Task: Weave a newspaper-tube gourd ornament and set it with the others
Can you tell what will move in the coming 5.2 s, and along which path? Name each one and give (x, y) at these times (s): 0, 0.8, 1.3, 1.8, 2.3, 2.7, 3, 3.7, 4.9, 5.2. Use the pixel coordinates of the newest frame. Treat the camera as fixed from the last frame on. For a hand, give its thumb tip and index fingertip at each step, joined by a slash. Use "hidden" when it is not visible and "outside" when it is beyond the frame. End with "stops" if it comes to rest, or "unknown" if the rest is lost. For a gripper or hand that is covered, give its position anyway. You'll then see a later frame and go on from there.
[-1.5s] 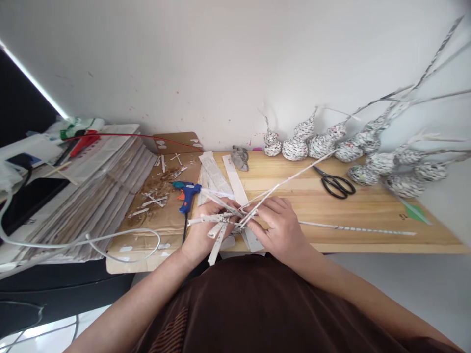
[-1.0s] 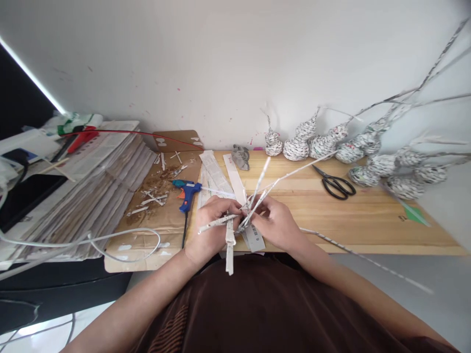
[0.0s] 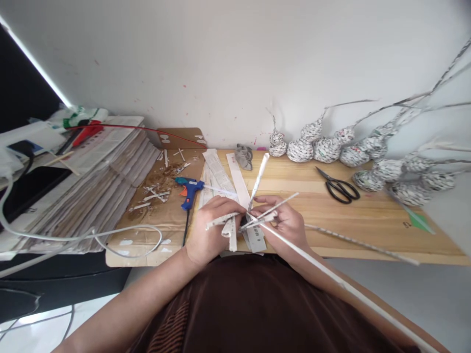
partly woven newspaper-tube gourd: (247, 221) (244, 220) (239, 223) (234, 226) (237, 227) (237, 228) (235, 228) (235, 228) (237, 225) (237, 224)
left hand: (240, 212)/(245, 216) (241, 212)/(245, 215) (226, 223)/(246, 219) (237, 226)/(232, 223) (227, 223)/(233, 216) (234, 219)/(238, 216) (230, 213)/(233, 216) (233, 220)/(233, 223) (229, 213)/(235, 211) (227, 213)/(235, 209)
right hand: (251, 215)/(254, 204) (251, 215)/(249, 216) (248, 216)/(247, 214) (244, 220)/(243, 218) (242, 220)/(243, 221) (243, 221)/(242, 219) (240, 223)/(245, 225) (241, 220)/(248, 223) (246, 223)/(236, 219) (243, 229)/(232, 227)

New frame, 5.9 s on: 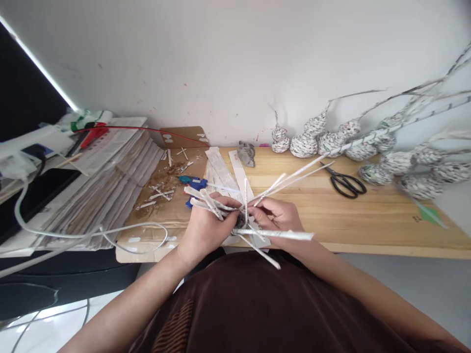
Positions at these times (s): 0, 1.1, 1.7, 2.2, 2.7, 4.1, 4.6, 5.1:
right hand: (249, 210)/(245, 215) (246, 216)/(240, 208) (243, 223)/(236, 212) (246, 224)/(241, 222) (247, 219)/(246, 219) (248, 212)/(251, 225) (244, 215)/(242, 208) (256, 204)/(253, 206)

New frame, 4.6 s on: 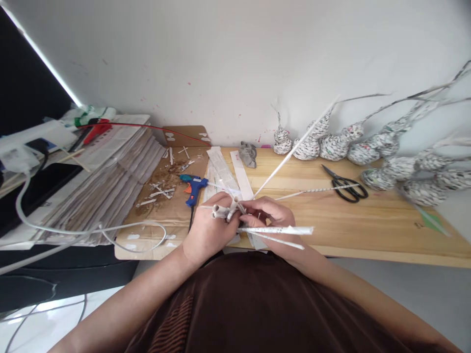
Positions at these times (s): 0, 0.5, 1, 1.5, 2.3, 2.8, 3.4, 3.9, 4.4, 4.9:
left hand: (236, 208)/(242, 212) (236, 207)/(241, 209) (235, 216)/(244, 217) (242, 227)/(249, 223) (238, 215)/(236, 212) (236, 212)/(241, 210) (235, 206)/(238, 210) (236, 205)/(237, 207) (233, 204)/(237, 204) (228, 229)/(241, 209)
right hand: (245, 215)/(242, 208) (256, 205)/(254, 207) (255, 205)/(254, 206) (246, 212)/(255, 216) (242, 206)/(242, 210) (246, 211)/(235, 210) (255, 203)/(247, 203) (244, 203)/(242, 211) (240, 207)/(242, 212) (240, 208)/(240, 209)

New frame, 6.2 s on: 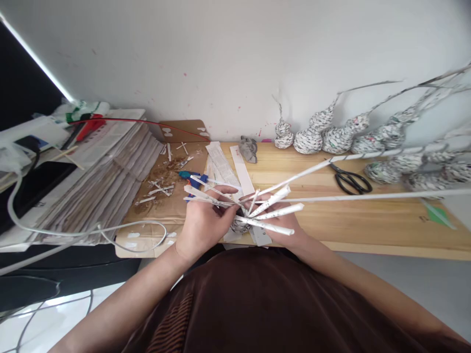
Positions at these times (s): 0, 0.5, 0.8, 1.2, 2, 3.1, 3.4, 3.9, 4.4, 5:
left hand: (234, 204)/(237, 199) (234, 202)/(239, 204) (236, 203)/(244, 201) (238, 204)/(246, 192) (238, 208)/(244, 210) (242, 213)/(248, 219) (238, 210)/(239, 208) (239, 210)/(240, 213) (240, 214)/(242, 217) (240, 213)/(247, 209)
right hand: (245, 208)/(243, 205) (252, 213)/(249, 217) (253, 211)/(245, 208) (249, 215)/(243, 208) (257, 198)/(258, 194) (248, 222)/(246, 209) (251, 221)/(250, 219) (252, 225)/(250, 225) (247, 213)/(248, 212) (252, 231)/(246, 222)

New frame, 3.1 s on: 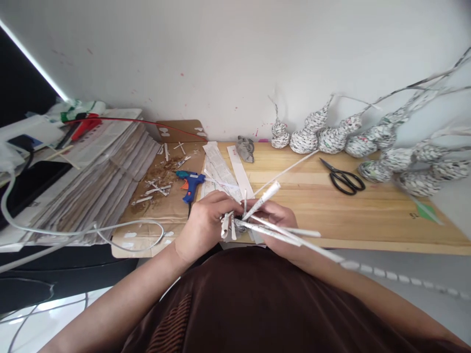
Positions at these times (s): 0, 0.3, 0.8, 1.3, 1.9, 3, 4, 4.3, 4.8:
left hand: (239, 210)/(245, 217) (235, 209)/(236, 206) (236, 208)/(237, 211) (237, 212)/(239, 215) (237, 211)/(244, 207) (230, 208)/(236, 211) (240, 221)/(246, 221) (242, 226)/(247, 229) (246, 227)/(248, 230)
right hand: (245, 220)/(243, 207) (248, 219)/(247, 217) (249, 223)/(247, 223) (244, 211)/(245, 211) (249, 229)/(243, 219) (242, 215)/(242, 214) (245, 203)/(250, 208) (243, 204)/(253, 208) (242, 206)/(246, 212)

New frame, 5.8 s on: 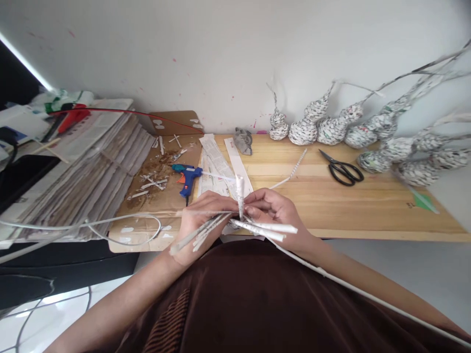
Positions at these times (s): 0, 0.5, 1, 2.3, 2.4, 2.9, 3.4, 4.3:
partly woven newspaper-tube gourd: (239, 218) (240, 215) (229, 212) (234, 208) (234, 208) (234, 209) (231, 210) (241, 215)
left hand: (235, 213)/(243, 211) (228, 209)/(236, 213) (217, 206)/(221, 211) (226, 201)/(219, 186) (227, 202)/(221, 181) (226, 196)/(232, 195) (223, 197)/(233, 200) (238, 216)/(248, 213)
right hand: (246, 209)/(246, 204) (253, 196)/(251, 200) (229, 202)/(224, 195) (235, 200)/(236, 196) (235, 201)/(236, 198) (241, 197)/(245, 197) (242, 193)/(241, 202) (243, 198)/(241, 201)

